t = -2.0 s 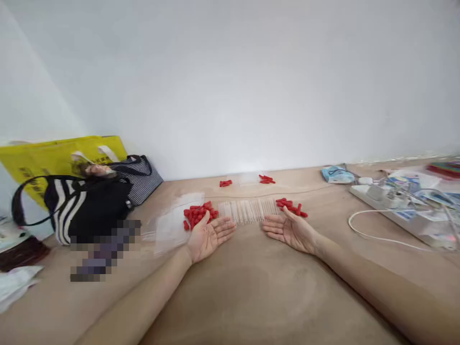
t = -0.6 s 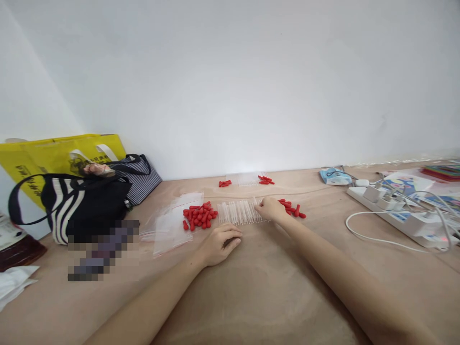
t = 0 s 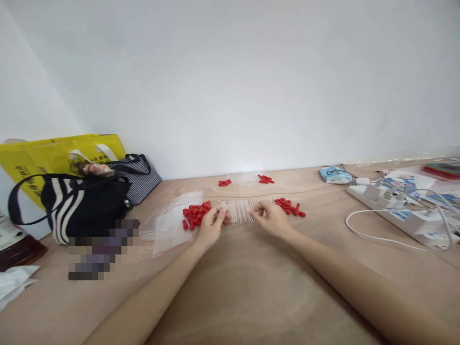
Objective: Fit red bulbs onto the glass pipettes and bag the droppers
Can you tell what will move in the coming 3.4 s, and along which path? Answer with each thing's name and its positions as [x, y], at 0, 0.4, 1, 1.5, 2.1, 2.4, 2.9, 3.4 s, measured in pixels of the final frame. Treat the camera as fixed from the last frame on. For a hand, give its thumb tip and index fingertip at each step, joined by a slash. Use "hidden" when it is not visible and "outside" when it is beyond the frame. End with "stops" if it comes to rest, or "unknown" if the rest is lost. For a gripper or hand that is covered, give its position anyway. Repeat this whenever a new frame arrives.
red rubber bulb: hidden hidden [301, 198] [265, 225] [251, 224] [251, 225] [252, 226] [253, 229]
glass pipette: [229, 215] [238, 226] [237, 226] [237, 225] [239, 225] [239, 225] [242, 227] [242, 229]
left hand: [228, 211]/[231, 215] [236, 228]/[239, 227] [236, 228]/[238, 228] [235, 228]/[239, 227] [236, 228]/[239, 227] [237, 228]/[240, 227] [239, 230]/[243, 228] [240, 232]/[245, 231]
right hand: [252, 214]/[255, 216] [295, 199]/[296, 203] [291, 200]/[291, 194] [262, 229]/[256, 226] [252, 227]/[247, 225] [250, 228]/[245, 227] [250, 230]/[249, 231] [250, 233]/[248, 235]

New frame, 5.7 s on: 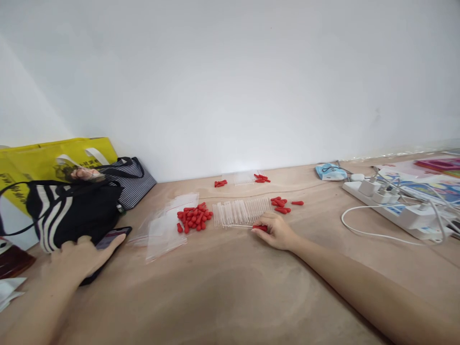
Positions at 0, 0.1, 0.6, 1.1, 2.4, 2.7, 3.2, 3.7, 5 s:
red rubber bulb: [261, 227] [261, 227] [259, 229] [258, 229] [253, 222] [254, 225] [254, 229] [253, 217] [283, 196]
glass pipette: [241, 226] [240, 226] [246, 229] [244, 228] [239, 224] [241, 225] [242, 229] [240, 223] [292, 207]
right hand: [255, 231]/[255, 232] [254, 230]/[254, 232] [254, 232]/[253, 231] [253, 233]/[250, 231] [247, 227]/[247, 225] [249, 231]/[248, 226] [249, 232]/[244, 231] [247, 223]/[249, 221] [296, 204]/[295, 203]

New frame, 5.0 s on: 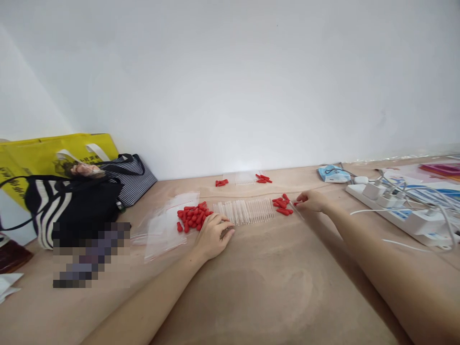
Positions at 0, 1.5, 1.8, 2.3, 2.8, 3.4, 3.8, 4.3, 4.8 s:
red rubber bulb: [297, 203] [239, 235] [236, 236] [232, 238] [233, 231] [233, 230] [234, 236] stops
glass pipette: [274, 208] [273, 208] [272, 207] [258, 222] [247, 229] [246, 230] [246, 235] stops
left hand: [232, 230]/[235, 228] [237, 237]/[247, 232] [240, 238]/[247, 239] [230, 242]/[238, 235] [235, 233]/[237, 234] [236, 232]/[238, 235] [237, 236]/[238, 240] [240, 239]/[240, 243] [240, 240]/[240, 245]
right hand: [298, 205]/[297, 204] [270, 207]/[275, 210] [272, 206]/[275, 209] [260, 224]/[252, 222] [257, 232]/[251, 232] [252, 237]/[248, 235] [253, 238]/[249, 239] [253, 238]/[251, 241] [250, 237]/[250, 243]

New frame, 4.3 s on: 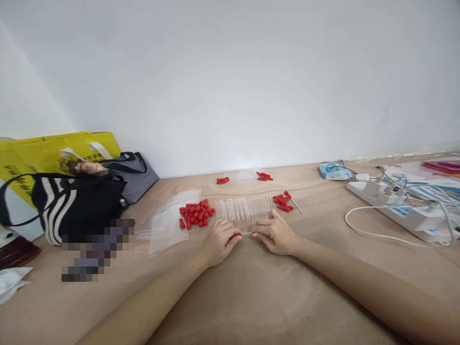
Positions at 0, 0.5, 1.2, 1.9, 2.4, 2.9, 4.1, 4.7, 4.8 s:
red rubber bulb: [236, 234] [237, 234] [275, 185] [286, 194] stops
glass pipette: [247, 234] [246, 234] [284, 195] hidden hidden [295, 205] stops
red rubber bulb: hidden hidden hidden [288, 208] [269, 201] [238, 223] [238, 229] [236, 221] [237, 221]
glass pipette: hidden hidden hidden hidden hidden hidden [271, 203] [259, 201] [252, 216]
left hand: [241, 235]/[241, 239] [241, 236]/[241, 241] [231, 228]/[234, 219] [233, 230]/[237, 229] [237, 228]/[240, 222] [240, 227]/[241, 226] [239, 230]/[244, 230] [236, 224]/[241, 223] [236, 223]/[242, 222]
right hand: [254, 234]/[252, 237] [251, 233]/[251, 239] [282, 198]/[279, 196] [289, 199]/[290, 199] [268, 205]/[268, 206] [252, 217]/[250, 219] [273, 203]/[278, 208] [266, 207]/[264, 209] [263, 218]/[257, 217]

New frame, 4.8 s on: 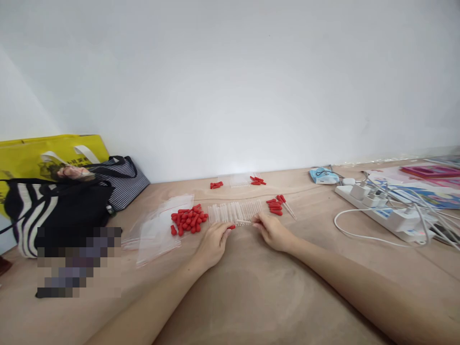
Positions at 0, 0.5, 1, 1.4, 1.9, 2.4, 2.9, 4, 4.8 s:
red rubber bulb: [231, 227] [228, 225] [228, 230] [231, 238] [230, 240] [232, 239] [276, 190] [278, 199] [278, 199]
glass pipette: [246, 221] [241, 225] [241, 231] [242, 237] [241, 239] [240, 239] [283, 200] hidden hidden
red rubber bulb: [277, 213] [277, 213] [277, 213] [277, 213] [277, 213] [277, 213] [277, 213] [276, 211] [236, 239]
left hand: [230, 229]/[236, 228] [228, 227]/[233, 228] [232, 230]/[235, 234] [236, 237]/[236, 243] [238, 240]/[237, 246] [235, 238]/[236, 243] [229, 236]/[233, 222] [232, 240]/[236, 238] [236, 241]/[238, 242]
right hand: [256, 223]/[252, 223] [253, 230]/[243, 228] [249, 237]/[245, 237] [249, 238]/[246, 240] [248, 238]/[246, 243] [246, 243]/[246, 243] [282, 203]/[281, 201] [278, 206]/[278, 206] [260, 208]/[262, 212]

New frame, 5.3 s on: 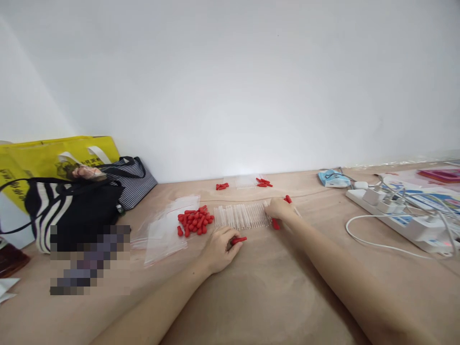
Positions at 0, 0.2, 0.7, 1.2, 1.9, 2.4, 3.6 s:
red rubber bulb: [239, 240] [238, 239] [238, 236] [237, 237] [238, 241] [237, 246] [282, 197]
glass pipette: [267, 210] [269, 204] [254, 233] [250, 236] [249, 241] [249, 243] [290, 207]
left hand: [240, 243]/[242, 243] [241, 241]/[245, 240] [241, 239]/[243, 238] [241, 238]/[242, 239] [241, 242]/[242, 247] [244, 245]/[243, 251] [238, 240]/[242, 228]
right hand: [270, 209]/[271, 215] [268, 202]/[269, 208] [263, 235]/[263, 239] [260, 241]/[259, 242] [258, 241]/[259, 246] [257, 242]/[255, 246] [288, 207]/[286, 207]

